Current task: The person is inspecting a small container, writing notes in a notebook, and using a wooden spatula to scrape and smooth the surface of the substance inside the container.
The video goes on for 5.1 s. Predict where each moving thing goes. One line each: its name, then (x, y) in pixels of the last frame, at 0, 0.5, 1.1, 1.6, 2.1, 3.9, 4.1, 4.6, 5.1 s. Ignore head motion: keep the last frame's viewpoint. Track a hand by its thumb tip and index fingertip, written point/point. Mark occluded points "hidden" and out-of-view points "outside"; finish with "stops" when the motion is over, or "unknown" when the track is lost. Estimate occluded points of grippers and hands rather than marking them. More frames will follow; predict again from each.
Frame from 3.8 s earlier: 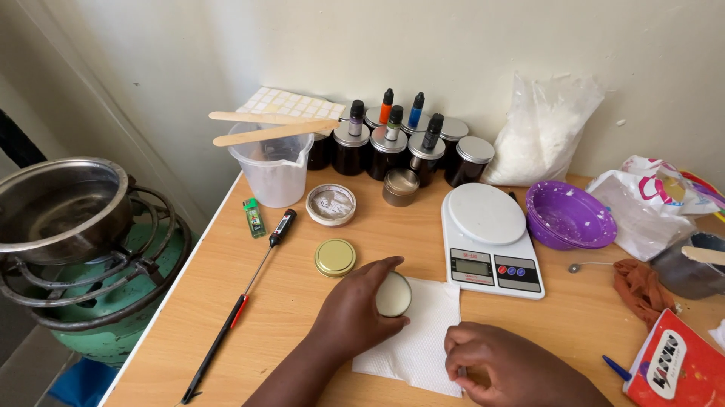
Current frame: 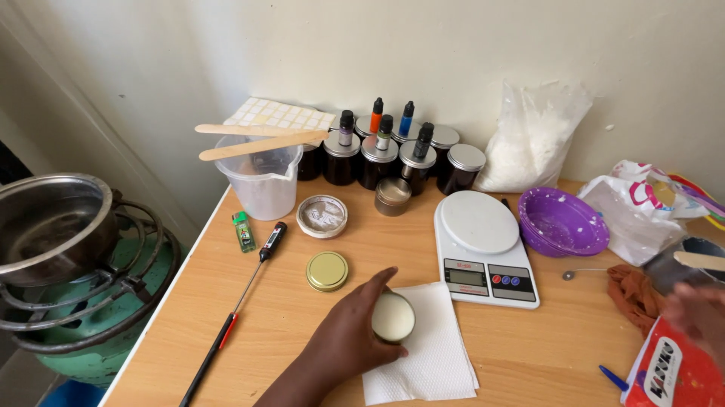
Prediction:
small round tin of white wax: (392, 317) (392, 338) (395, 355) stops
purple bowl with many wax flecks: (563, 220) (556, 216) (560, 215) (580, 163) (396, 238) (382, 235) stops
wooden spatula: (701, 261) (701, 261) (701, 261) (701, 261) (701, 261) (624, 222) (473, 265) (391, 301) (376, 297)
gold metal lid: (327, 270) (327, 270) (327, 270) (327, 270) (324, 261) (316, 259) stops
white paper towel: (417, 344) (415, 350) (411, 366) stops
left hand: (402, 355)/(393, 267) (391, 379)/(402, 315) (387, 402)/(407, 338) (403, 381)/(406, 305) (331, 282)/(308, 244) (373, 278)/(370, 265) (392, 302)/(387, 271) (391, 293)/(386, 277) (371, 271)/(361, 276)

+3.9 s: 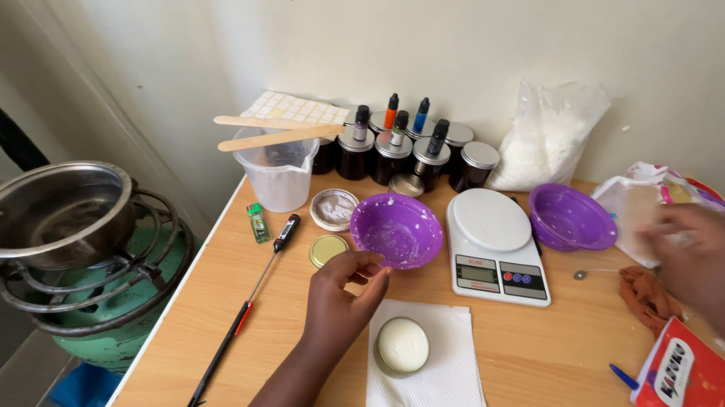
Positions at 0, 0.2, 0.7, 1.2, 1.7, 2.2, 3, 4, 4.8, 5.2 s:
small round tin of white wax: (402, 346) (402, 346) (402, 346) (402, 346) (402, 346) (412, 347) (428, 333) stops
wooden spatula: (641, 224) (496, 260) (415, 293) (397, 290) (411, 271) (502, 287) (507, 280) (500, 285) (513, 284) (498, 292)
left hand: (388, 273)/(385, 261) (408, 297)/(402, 267) (406, 288)/(400, 273) (386, 267)/(375, 272) (390, 271)/(388, 274) (415, 387)/(422, 322) (423, 375)/(431, 311) (424, 368)/(436, 313) stops
right hand: (643, 232)/(647, 232) (497, 271)/(491, 263) (410, 296)/(418, 257) (436, 303)/(416, 306) (469, 281)/(465, 278) (541, 257)/(529, 252) (540, 250)/(533, 242) (528, 261)/(524, 257) (544, 258)/(538, 254) (527, 265)/(522, 262)

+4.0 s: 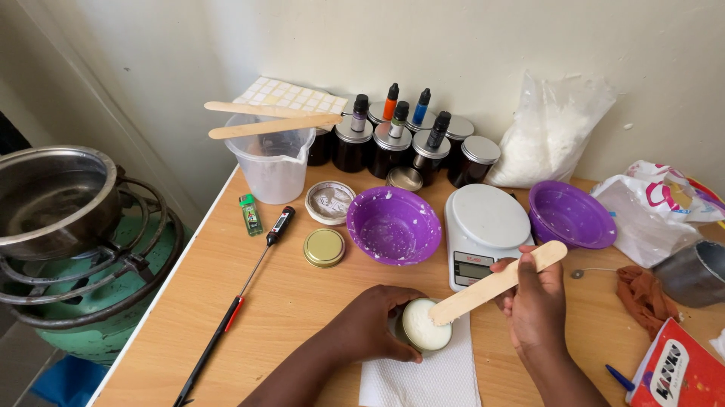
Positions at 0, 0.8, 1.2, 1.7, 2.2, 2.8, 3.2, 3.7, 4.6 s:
wooden spatula: (498, 283) (512, 282) (496, 289) (502, 287) (488, 290) (512, 284) (486, 295) (510, 285) (506, 285)
right hand: (526, 257)/(521, 254) (542, 255)/(536, 251) (524, 262)/(519, 258) (528, 263)/(524, 258) (518, 266)/(511, 262) (543, 257)/(536, 252) (511, 266)/(505, 264) (541, 260)/(533, 255) (536, 258)/(529, 255)

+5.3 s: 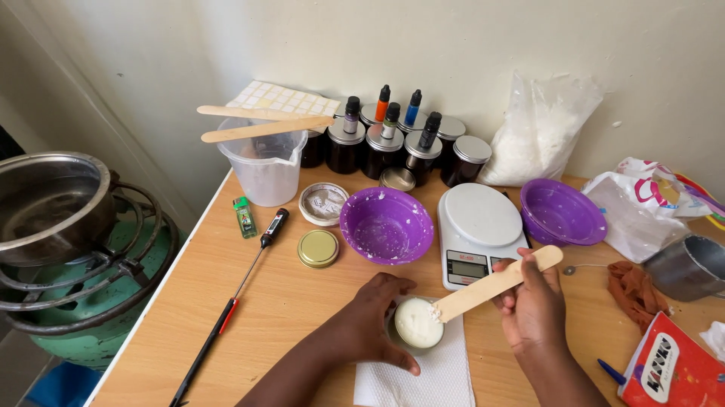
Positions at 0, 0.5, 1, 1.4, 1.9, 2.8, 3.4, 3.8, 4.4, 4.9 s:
wooden spatula: (498, 284) (505, 283) (500, 284) (501, 284) (501, 282) (480, 285) (474, 291) stops
left hand: (412, 373)/(415, 289) (407, 366)/(420, 306) (405, 362)/(419, 298) (409, 368)/(416, 302) (409, 369)/(417, 308) stops
right hand: (527, 257)/(520, 254) (535, 258)/(528, 254) (528, 258)/(522, 254) (530, 255)/(521, 252) (528, 259)/(522, 254) (510, 262)/(502, 259) stops

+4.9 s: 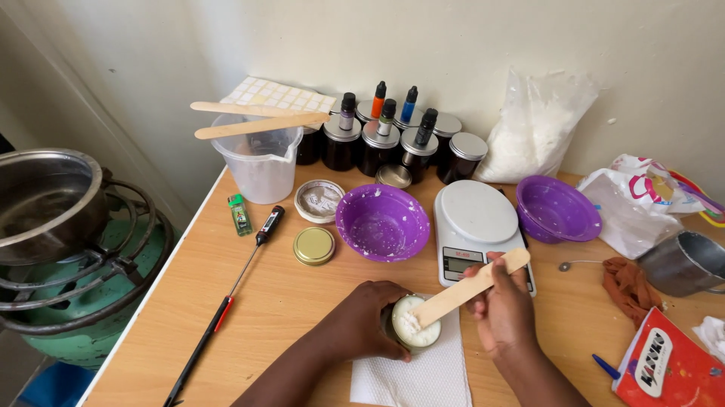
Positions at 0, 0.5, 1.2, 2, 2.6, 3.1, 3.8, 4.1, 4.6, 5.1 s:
wooden spatula: (471, 288) (478, 284) (496, 280) (491, 279) (483, 281) (476, 285) (497, 279) (490, 281) (491, 285) (508, 281)
right hand: (502, 259)/(494, 258) (506, 258)/(498, 255) (524, 256)/(515, 250) (518, 257)/(511, 253) (513, 257)/(505, 254) (508, 258)/(499, 256) (528, 254)/(517, 250) (517, 256)/(510, 253) (519, 258)/(510, 255) (536, 257)/(528, 252)

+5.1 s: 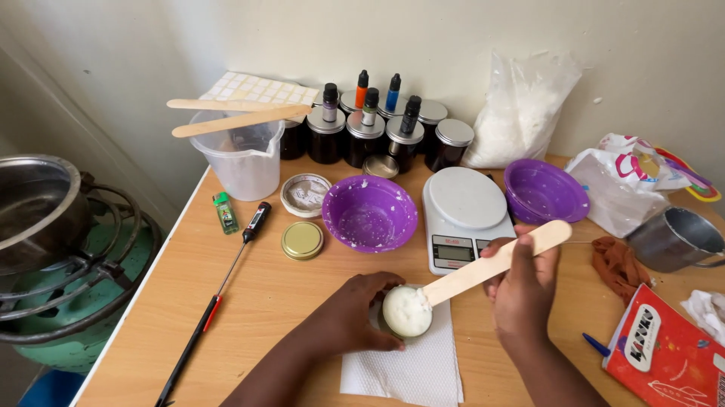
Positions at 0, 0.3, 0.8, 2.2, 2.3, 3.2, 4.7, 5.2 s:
wooden spatula: (496, 263) (478, 266) (493, 263) (504, 260) (494, 266) (476, 267) (478, 265) (489, 263)
left hand: (398, 351)/(405, 284) (408, 358)/(403, 286) (400, 349)/(403, 273) (396, 351)/(400, 271) (393, 348)/(401, 270) (400, 349)/(403, 286) stops
right hand: (523, 239)/(515, 234) (508, 241)/(498, 237) (523, 236)/(512, 232) (535, 242)/(524, 233) (525, 246)/(513, 236) (507, 243)/(499, 240) (510, 243)/(503, 238) (517, 240)/(510, 236)

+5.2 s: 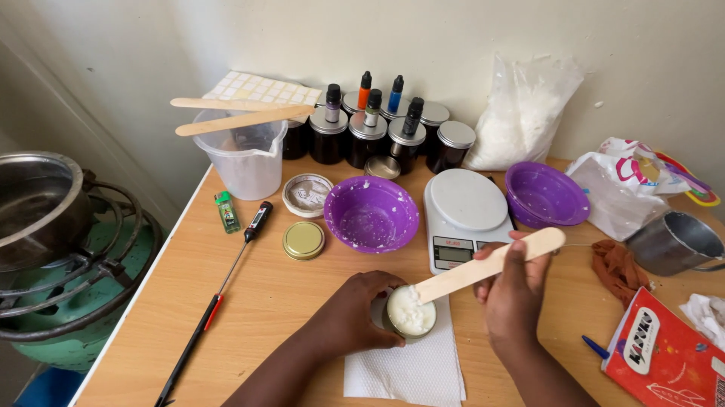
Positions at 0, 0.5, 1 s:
left hand: (402, 348)/(407, 290) (409, 361)/(408, 293) (405, 351)/(413, 288)

